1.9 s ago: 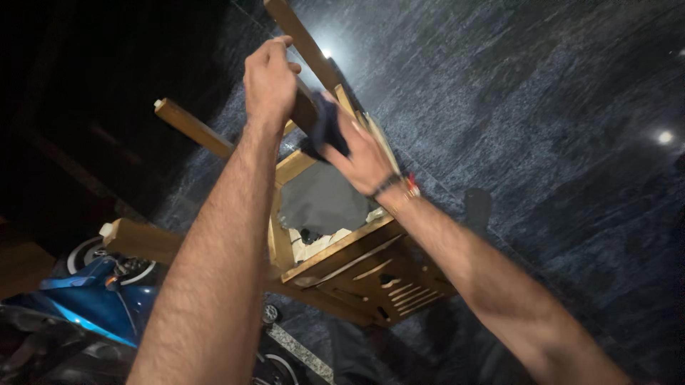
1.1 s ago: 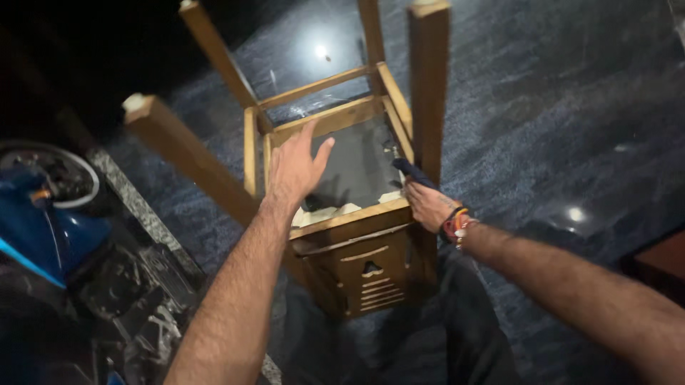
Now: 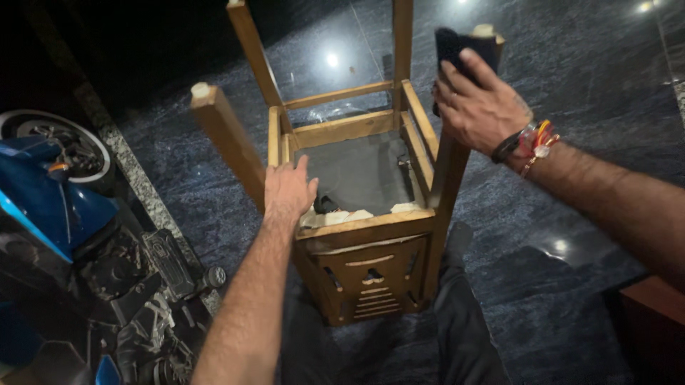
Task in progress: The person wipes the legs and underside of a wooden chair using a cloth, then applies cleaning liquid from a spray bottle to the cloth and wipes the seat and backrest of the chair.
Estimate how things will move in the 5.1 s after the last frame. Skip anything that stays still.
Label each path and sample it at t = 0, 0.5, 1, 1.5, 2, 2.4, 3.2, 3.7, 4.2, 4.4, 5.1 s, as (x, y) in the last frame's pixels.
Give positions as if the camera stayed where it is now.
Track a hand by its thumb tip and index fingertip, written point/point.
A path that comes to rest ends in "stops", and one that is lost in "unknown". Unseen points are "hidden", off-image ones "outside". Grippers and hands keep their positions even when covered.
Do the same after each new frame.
dark navy cloth: (462, 59) (434, 115) (436, 97) (394, 251) (423, 105) (391, 223) (397, 195) (405, 168) (406, 157) (399, 223) (430, 94)
left hand: (316, 182)/(303, 157) (371, 96)/(356, 74) (517, 11)/outside (494, 38)/(476, 24) (494, 38)/(472, 31) (493, 34)/(472, 27) (488, 32)/(473, 21) (495, 33)/(479, 23) (492, 40)/(472, 29) (495, 37)/(477, 25) (498, 36)/(480, 23)
right hand: (452, 119)/(440, 96) (423, 143)/(460, 107) (428, 105)/(423, 118) (404, 250)/(398, 248) (419, 114)/(442, 92) (401, 227)/(398, 223) (396, 206)/(404, 197) (402, 174)/(407, 167) (404, 162)/(414, 153) (396, 228)/(408, 217) (418, 93)/(440, 75)

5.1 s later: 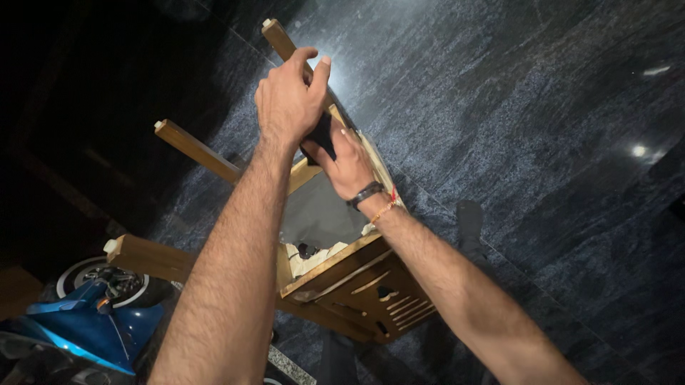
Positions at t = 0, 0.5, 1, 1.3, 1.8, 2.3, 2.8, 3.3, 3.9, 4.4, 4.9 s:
dark navy cloth: (321, 136) (415, 234) (318, 147) (346, 182) (337, 288) (394, 240) (331, 273) (344, 251) (383, 213) (322, 158) (410, 235)
left hand: (326, 62)/(312, 54) (318, 54)/(303, 43) (310, 57)/(296, 46) (301, 56)/(287, 46) (292, 54)/(289, 75) (285, 47)/(277, 67) (294, 44)/(287, 60) (292, 57)/(278, 51) (321, 76)/(305, 74) stops
right hand: (309, 146)/(319, 114) (407, 246)/(418, 220) (309, 160)/(317, 115) (359, 201)/(338, 183) (358, 293)/(337, 300) (412, 249)/(387, 251) (309, 301)/(298, 293) (368, 249)/(350, 240) (393, 216)/(395, 205) (323, 169)/(330, 134) (412, 231)/(415, 223)

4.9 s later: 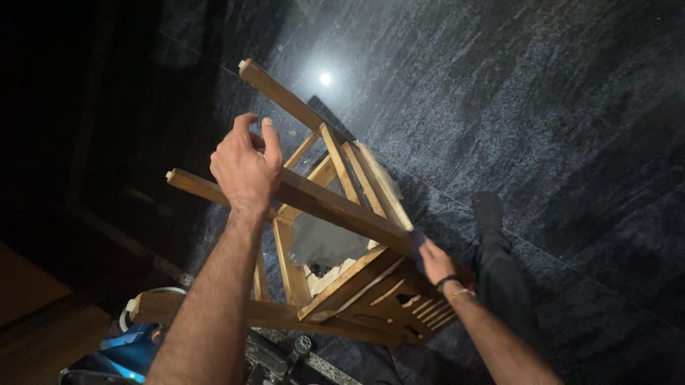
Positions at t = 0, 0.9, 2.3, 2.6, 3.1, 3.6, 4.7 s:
dark navy cloth: (418, 247) (415, 245) (457, 264) (442, 234) (402, 164) (430, 103) outside
left hand: (268, 125)/(259, 124) (272, 129)/(259, 131) (269, 131)/(257, 137) (273, 137)/(260, 145) (320, 185)/(295, 157) (399, 183)/(367, 169) outside
right hand: (419, 242)/(423, 233) (417, 242)/(419, 231) (456, 256)/(467, 246) (458, 222)/(454, 216) (419, 137)/(397, 137) (449, 44)/(419, 74) outside

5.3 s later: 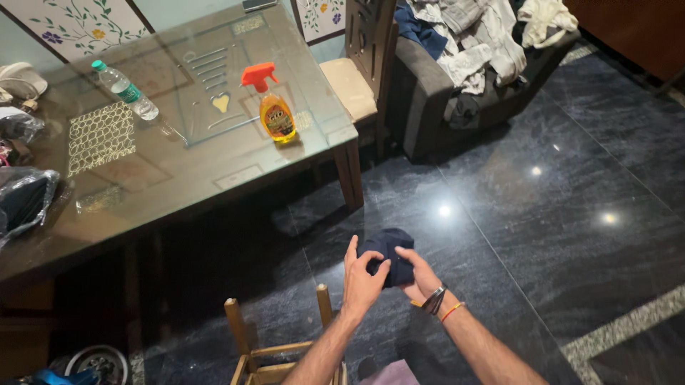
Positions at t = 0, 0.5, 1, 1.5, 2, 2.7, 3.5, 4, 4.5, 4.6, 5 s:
dark navy cloth: (387, 257) (382, 205) (358, 177) (320, 136) (321, 140) (320, 96) (314, 82) stops
spray bottle with orange trigger and yellow liquid: (274, 110) (274, 110) (274, 110) (274, 110) (274, 110) (265, 105) (261, 102) (263, 104) (265, 101) (265, 100) (261, 95)
left hand: (387, 265)/(379, 259) (376, 207)/(371, 208) (341, 177)/(337, 180) (307, 129)/(302, 123) (309, 135)/(310, 126) (268, 90)/(268, 83) (278, 81)/(278, 73) (281, 80)/(280, 85) (283, 78)/(283, 86) (283, 77)/(283, 84) (279, 73)/(280, 76)
right hand: (399, 249)/(386, 246) (393, 191)/(375, 199) (361, 169)/(354, 168) (329, 128)/(322, 134) (319, 136)/(327, 128) (317, 89)/(318, 86) (323, 67)/(313, 71) stops

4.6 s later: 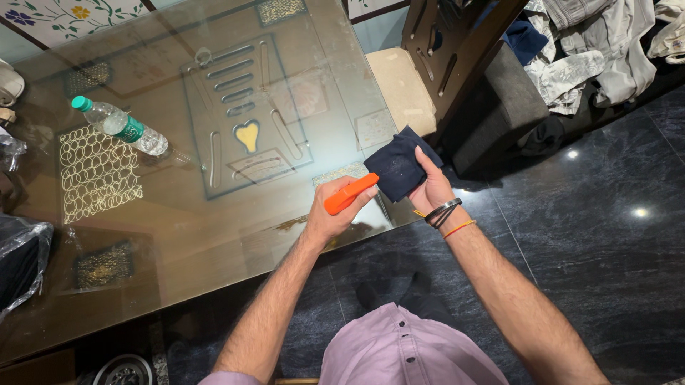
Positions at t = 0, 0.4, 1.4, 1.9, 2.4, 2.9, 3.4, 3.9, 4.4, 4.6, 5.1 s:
dark navy cloth: (400, 165) (403, 165) (404, 169) (406, 172) (400, 169) (399, 218) (397, 321) outside outside outside outside
spray bottle with orange trigger and yellow liquid: (342, 216) (338, 213) (333, 191) (329, 194) (335, 194) (331, 182) stops
left hand: (374, 192)/(368, 190) (369, 189)/(365, 182) (352, 162)/(344, 148) (345, 184)/(332, 160) (356, 191)/(338, 163) (338, 242)/(312, 230) (369, 345)/(360, 327) outside outside outside outside
right hand: (420, 148)/(403, 144) (421, 148)/(405, 144) (417, 156)/(404, 146) (419, 159)/(406, 151) (413, 156)/(403, 149) (413, 200)/(393, 197) (402, 311)/(383, 303) outside outside outside outside

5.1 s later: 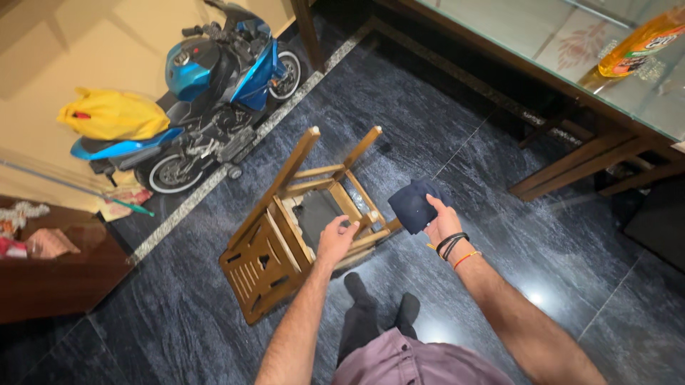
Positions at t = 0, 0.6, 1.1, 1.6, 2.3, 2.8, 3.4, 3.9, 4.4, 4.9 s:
dark navy cloth: (414, 205) (428, 180) (410, 178) (398, 181) (358, 169) (355, 190) (356, 201) (361, 213) (355, 207) (349, 206)
left hand: (356, 223)/(347, 216) (359, 176)/(352, 167) (337, 176)/(328, 164) (357, 223)/(350, 216) (345, 196)/(341, 197) (323, 193)/(320, 197) (330, 158)/(324, 160) (317, 163)/(311, 157) (323, 204)/(319, 205) (323, 202)/(318, 204)
right hand: (430, 195)/(422, 192) (441, 175)/(431, 172) (419, 174)/(414, 173) (402, 179)/(401, 180) (365, 171)/(358, 167) (361, 189)/(352, 189) (361, 199)/(354, 201) (367, 206)/(360, 212) (366, 203)/(356, 208) (361, 206)/(351, 210)

